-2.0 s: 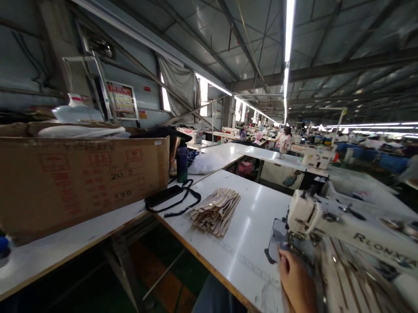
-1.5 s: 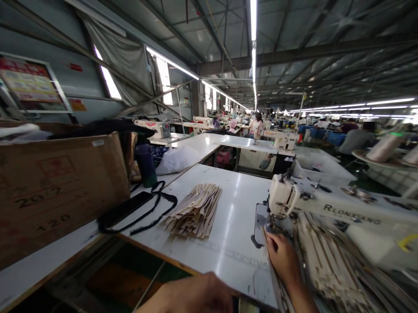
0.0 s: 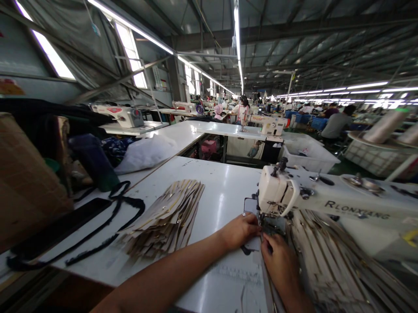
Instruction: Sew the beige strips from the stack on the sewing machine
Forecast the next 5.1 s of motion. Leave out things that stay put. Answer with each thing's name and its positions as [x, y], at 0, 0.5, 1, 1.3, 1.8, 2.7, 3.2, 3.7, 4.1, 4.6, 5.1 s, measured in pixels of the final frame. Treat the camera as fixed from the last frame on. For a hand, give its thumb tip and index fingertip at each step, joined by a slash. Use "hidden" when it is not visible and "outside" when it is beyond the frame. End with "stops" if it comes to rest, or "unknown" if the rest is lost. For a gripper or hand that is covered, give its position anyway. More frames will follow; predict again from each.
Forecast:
beige zipper strip: [266, 274] [267, 273] [266, 271] [266, 272] [265, 271] [267, 274] [267, 271] [265, 268] [263, 260] [262, 253] [260, 250]
right hand: [267, 239]/[262, 236] [268, 238]/[263, 236] [268, 237]/[262, 234] [269, 238]/[262, 234] [269, 236]/[263, 230] [269, 235]/[262, 231] [272, 256]/[266, 249] [273, 255]/[262, 251] [269, 238]/[261, 239] [267, 234]/[261, 228] [266, 236]/[261, 229]

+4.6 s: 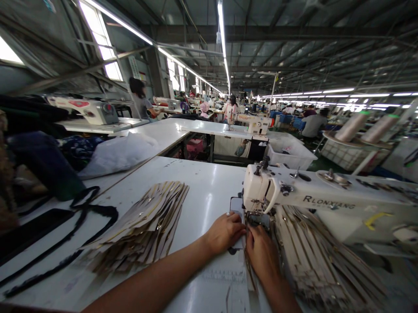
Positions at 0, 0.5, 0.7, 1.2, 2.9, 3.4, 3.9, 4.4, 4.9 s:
beige zipper strip: [248, 252] [246, 249] [245, 248] [199, 201] hidden hidden hidden hidden hidden
left hand: [246, 231]/[245, 233] [244, 232]/[244, 234] [244, 235]/[246, 234] [201, 194]/[205, 196] outside/[265, 303] [240, 219]/[235, 221] [241, 220]/[239, 223] [237, 210]/[237, 220] [220, 198]/[221, 199]

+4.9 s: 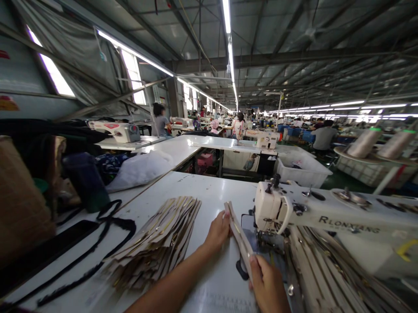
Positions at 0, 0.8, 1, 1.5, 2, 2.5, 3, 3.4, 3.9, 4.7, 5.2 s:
beige zipper strip: [244, 246] [250, 256] [251, 258] [253, 253] [257, 247] [258, 249] [259, 254] [260, 254] [262, 258] [261, 257] [260, 250]
left hand: [232, 214]/[233, 215] [248, 246]/[253, 247] [248, 246]/[253, 248] [251, 238]/[254, 240] [257, 233]/[257, 239] [257, 232]/[257, 238] [257, 247]/[261, 236] [257, 249]/[257, 237] [259, 263]/[265, 263] [260, 259]/[264, 258] [259, 255]/[260, 247]
right hand: [251, 258]/[247, 269] [264, 265]/[255, 262] [265, 273]/[256, 264] [267, 264]/[257, 253] [268, 261]/[260, 251] [268, 262]/[260, 253] [269, 263]/[259, 251] [270, 265]/[261, 258] [271, 273]/[268, 275] [270, 268]/[262, 264] [267, 261]/[261, 247]

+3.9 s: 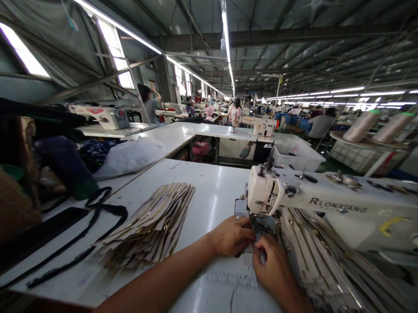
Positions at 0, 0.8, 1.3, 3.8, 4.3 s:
beige zipper strip: [252, 238] [252, 237] [251, 231] [252, 254] [252, 261]
left hand: [249, 243]/[255, 242] [250, 239]/[254, 238] [249, 236]/[251, 229] [250, 242]/[243, 227] [245, 232]/[252, 232]
right hand: [260, 251]/[257, 253] [260, 247]/[252, 243] [258, 241]/[252, 228] [263, 239]/[256, 232] [256, 241]/[252, 241]

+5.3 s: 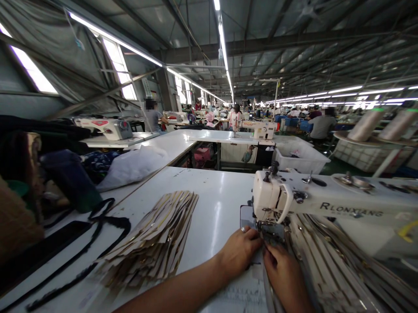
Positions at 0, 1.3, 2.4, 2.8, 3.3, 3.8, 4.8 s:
beige zipper strip: [267, 280] [265, 277] [264, 274] [265, 274] [266, 276] [264, 276] [260, 268]
left hand: [261, 249]/[266, 246] [261, 243]/[261, 245] [260, 245]/[264, 238] [261, 247]/[267, 243] [262, 246]/[268, 243] [259, 253]/[262, 252] [256, 245]/[259, 246]
right hand: [269, 249]/[262, 246] [268, 250]/[260, 243] [268, 248]/[260, 243] [269, 260]/[263, 250] [271, 270]/[261, 261] [272, 268]/[262, 259] [266, 246]/[259, 238]

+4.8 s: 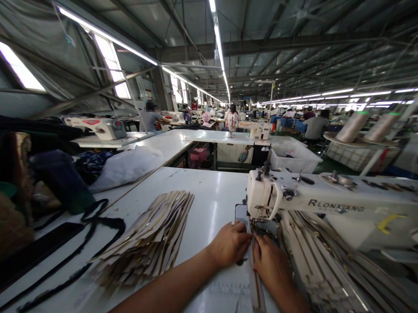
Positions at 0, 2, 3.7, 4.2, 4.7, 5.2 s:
beige zipper strip: [253, 263] [126, 233] hidden hidden hidden hidden
beige zipper strip: hidden hidden hidden [237, 223] [244, 238] [234, 243]
left hand: [249, 241]/[253, 243] [142, 211]/[145, 213] unknown
right hand: [259, 242]/[253, 235] [251, 249]/[244, 241] unknown

